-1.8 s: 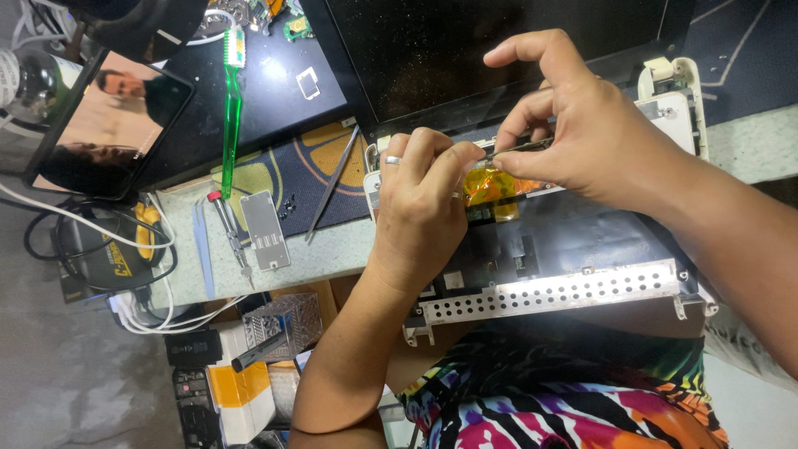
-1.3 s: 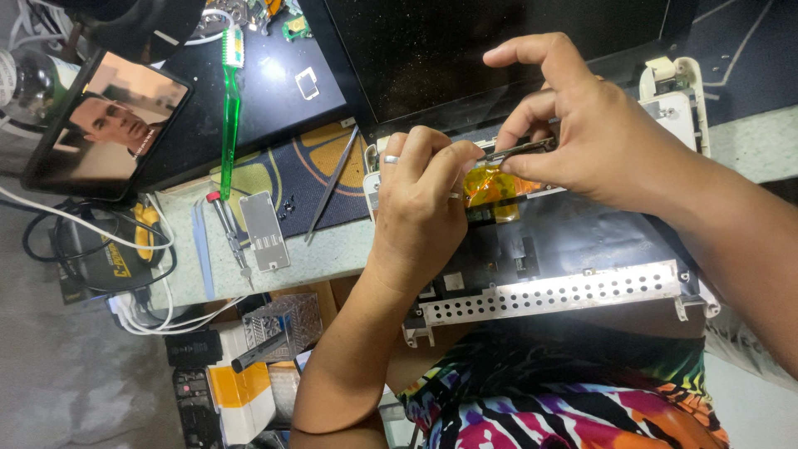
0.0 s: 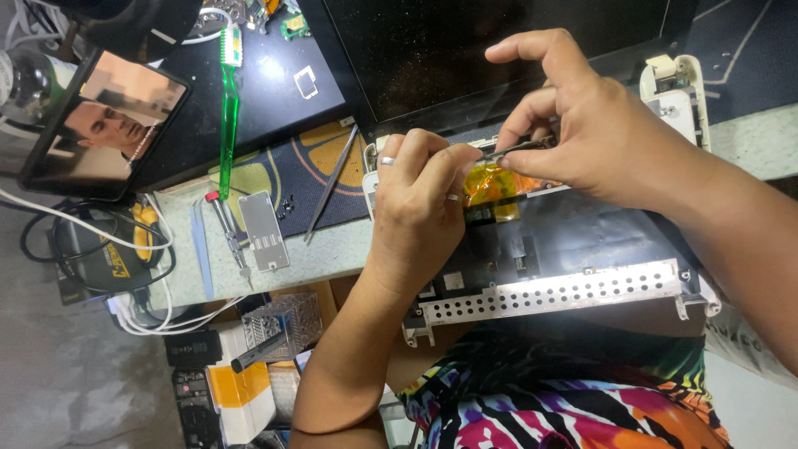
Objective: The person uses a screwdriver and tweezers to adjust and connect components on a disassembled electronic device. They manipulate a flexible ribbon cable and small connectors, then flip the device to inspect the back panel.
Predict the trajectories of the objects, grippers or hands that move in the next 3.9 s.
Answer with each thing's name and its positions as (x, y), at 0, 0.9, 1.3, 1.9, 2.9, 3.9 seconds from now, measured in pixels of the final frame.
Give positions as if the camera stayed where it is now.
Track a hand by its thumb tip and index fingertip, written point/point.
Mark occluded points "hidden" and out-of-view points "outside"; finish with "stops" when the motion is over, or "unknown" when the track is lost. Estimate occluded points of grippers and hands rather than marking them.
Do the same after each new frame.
narrow green circuit board: (514, 150) (515, 150) (515, 152) (510, 152) (501, 151) (496, 153)

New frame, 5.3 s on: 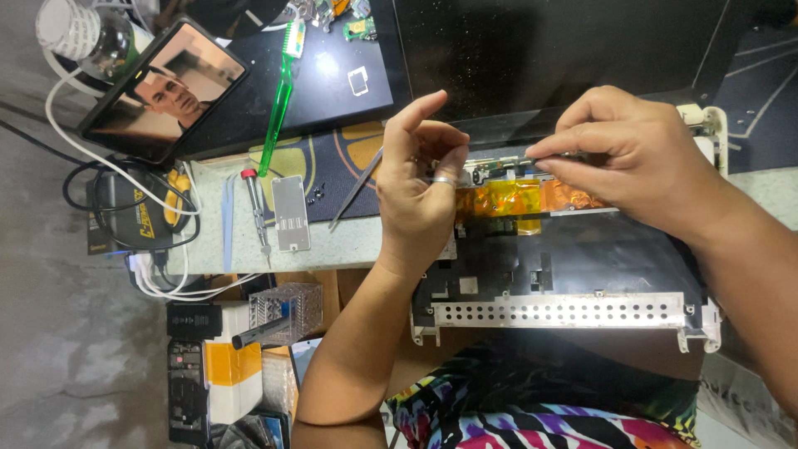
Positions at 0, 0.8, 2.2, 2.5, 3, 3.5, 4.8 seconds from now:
narrow green circuit board: (509, 162) (514, 165) (517, 168) (514, 170) (515, 173) (517, 173) (527, 173)
left hand: (461, 152)/(441, 101) (469, 176)/(458, 109) (474, 175)/(474, 115) (471, 176)/(473, 116) (462, 182)/(474, 116) (472, 182)/(485, 120) (469, 179)/(488, 124)
right hand: (548, 171)/(534, 154) (551, 171)/(537, 155) (552, 177)/(538, 156) (552, 180)/(538, 160) (549, 181)/(535, 160) (550, 180)/(535, 160) (589, 171)/(581, 154)

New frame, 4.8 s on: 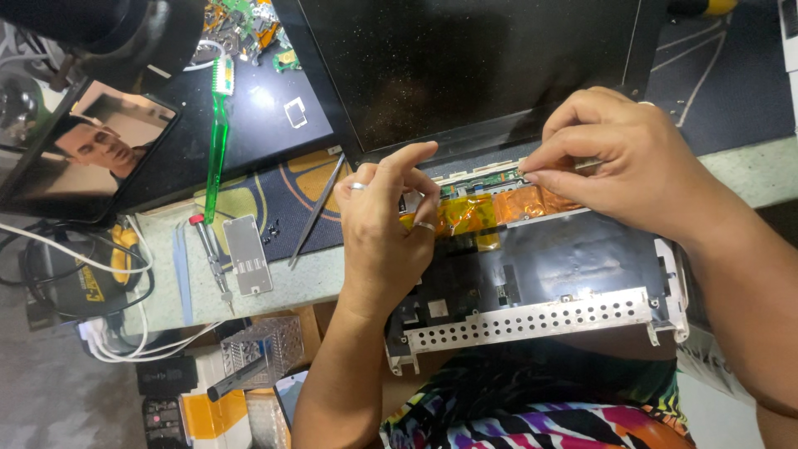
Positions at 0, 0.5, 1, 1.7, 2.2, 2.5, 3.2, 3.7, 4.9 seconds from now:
red-capped metal precision screwdriver: (213, 262) (213, 262) (213, 262) (213, 262) (213, 262) (202, 264) (226, 247) (739, 71) (621, 46)
narrow green circuit board: (481, 185) (482, 185) (473, 190) (461, 198) stops
left hand: (422, 201)/(429, 149) (422, 200)/(431, 149) (421, 205)/(423, 147) (414, 197)/(427, 161) (160, 262)/(149, 260) (213, 279)/(195, 273) (266, 279)/(220, 243) (737, 95)/(772, 23) (647, 81)/(636, 22)
right hand: (540, 179)/(529, 163) (536, 178)/(531, 168) (526, 216)/(500, 192) (525, 222)/(486, 181) (523, 221)/(496, 182) (521, 222)/(497, 184) (528, 230)/(511, 188) (546, 256)/(524, 202) (535, 239)/(524, 186)

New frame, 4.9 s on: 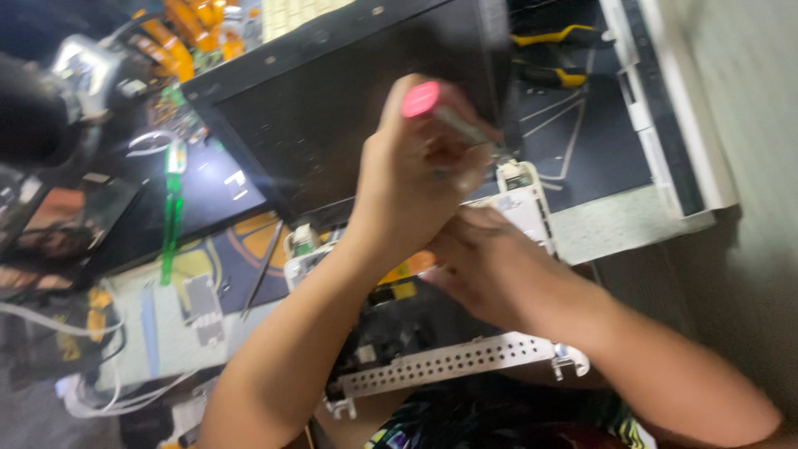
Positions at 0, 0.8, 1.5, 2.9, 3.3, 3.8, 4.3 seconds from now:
red-capped metal precision screwdriver: (461, 126) (290, 256) (297, 255) (298, 261) (300, 269) (287, 275) (279, 270)
left hand: (486, 150)/(459, 112) (312, 258)/(287, 244) (318, 256)/(292, 245) (322, 260)/(293, 252) (332, 268)/(290, 257) (325, 268)/(239, 251) (314, 266)/(231, 261)
right hand: (428, 279)/(413, 236) (394, 266)/(380, 239) (394, 265)/(379, 251) (387, 262)/(388, 252) (388, 262)/(387, 250) (389, 264)/(385, 243) (383, 294)/(365, 247)

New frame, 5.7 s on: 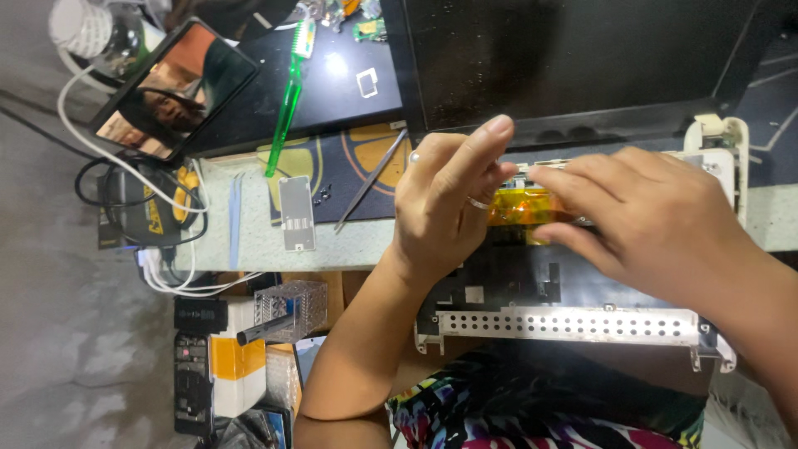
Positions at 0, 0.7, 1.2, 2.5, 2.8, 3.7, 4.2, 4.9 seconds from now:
red-capped metal precision screwdriver: (489, 166) (477, 174) hidden (491, 166) hidden hidden outside outside
left hand: (507, 159)/(496, 120) (501, 172)/(488, 135) (503, 172)/(502, 143) (511, 167)/(499, 128) (510, 169)/(517, 130) (523, 170)/(534, 129) outside outside
right hand: (541, 240)/(540, 174) (563, 257)/(573, 174) (567, 256)/(575, 177) (567, 256)/(575, 180) (567, 255)/(575, 181) (574, 258)/(579, 186) (596, 266)/(592, 185) (598, 262)/(603, 187)

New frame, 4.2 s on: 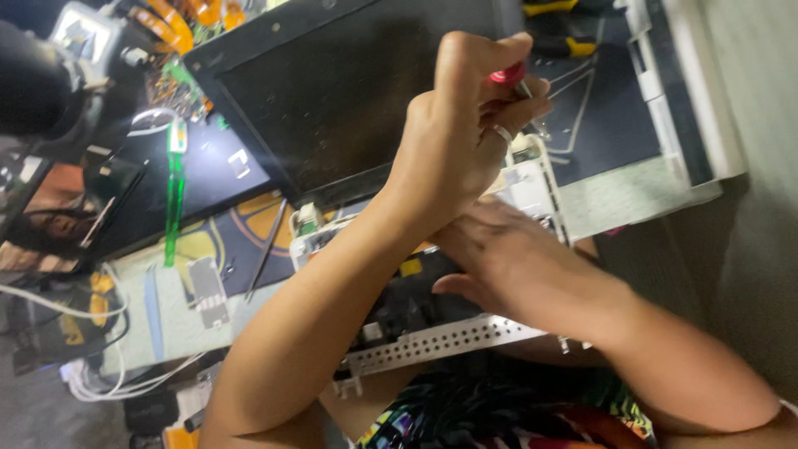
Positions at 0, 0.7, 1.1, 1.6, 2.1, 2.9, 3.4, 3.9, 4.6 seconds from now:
red-capped metal precision screwdriver: (525, 92) (545, 89) (349, 203) (349, 277) (339, 275) (341, 258) (344, 254) (350, 244) (358, 219)
left hand: (524, 102)/(513, 47) (551, 89)/(533, 39) (343, 209)/(282, 185) (357, 288)/(298, 277) (355, 284)/(289, 276) (337, 267)/(281, 257) (356, 263)/(287, 246) (370, 253)/(293, 237) (376, 230)/(315, 207)
right hand: (442, 289)/(416, 225) (439, 286)/(426, 225) (427, 269)/(436, 245) (420, 259)/(422, 230) (420, 248)/(421, 229) (431, 240)/(433, 230) (432, 236)/(434, 229) (432, 235)/(436, 227) (450, 267)/(441, 222)

